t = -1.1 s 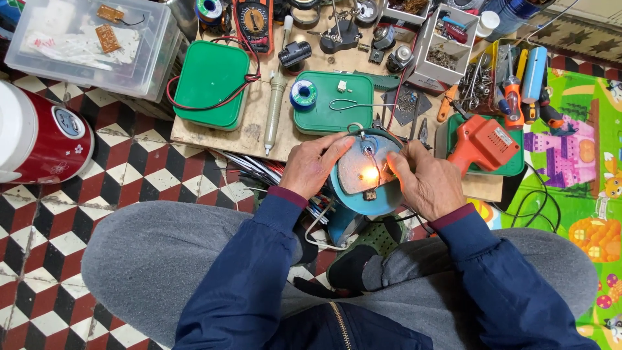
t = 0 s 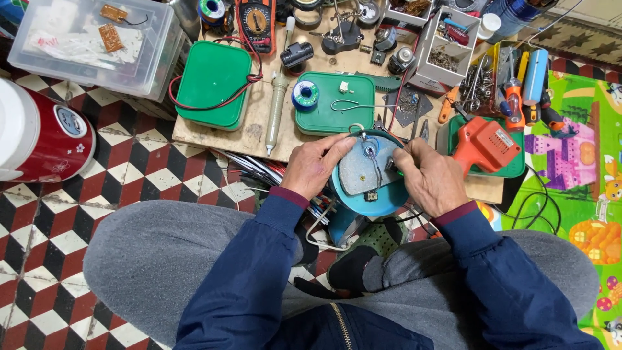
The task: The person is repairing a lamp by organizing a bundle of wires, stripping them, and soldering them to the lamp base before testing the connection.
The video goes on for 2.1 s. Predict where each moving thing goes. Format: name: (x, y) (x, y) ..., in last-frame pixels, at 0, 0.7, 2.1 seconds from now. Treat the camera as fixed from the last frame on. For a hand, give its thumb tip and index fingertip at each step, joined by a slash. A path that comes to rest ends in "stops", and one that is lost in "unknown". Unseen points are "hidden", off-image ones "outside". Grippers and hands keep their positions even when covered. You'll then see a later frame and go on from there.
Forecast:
small lighter: (394, 165) (396, 166) (490, 90)
right hand: (395, 151)/(405, 170) (396, 153)/(406, 165) (488, 104)/(492, 94)

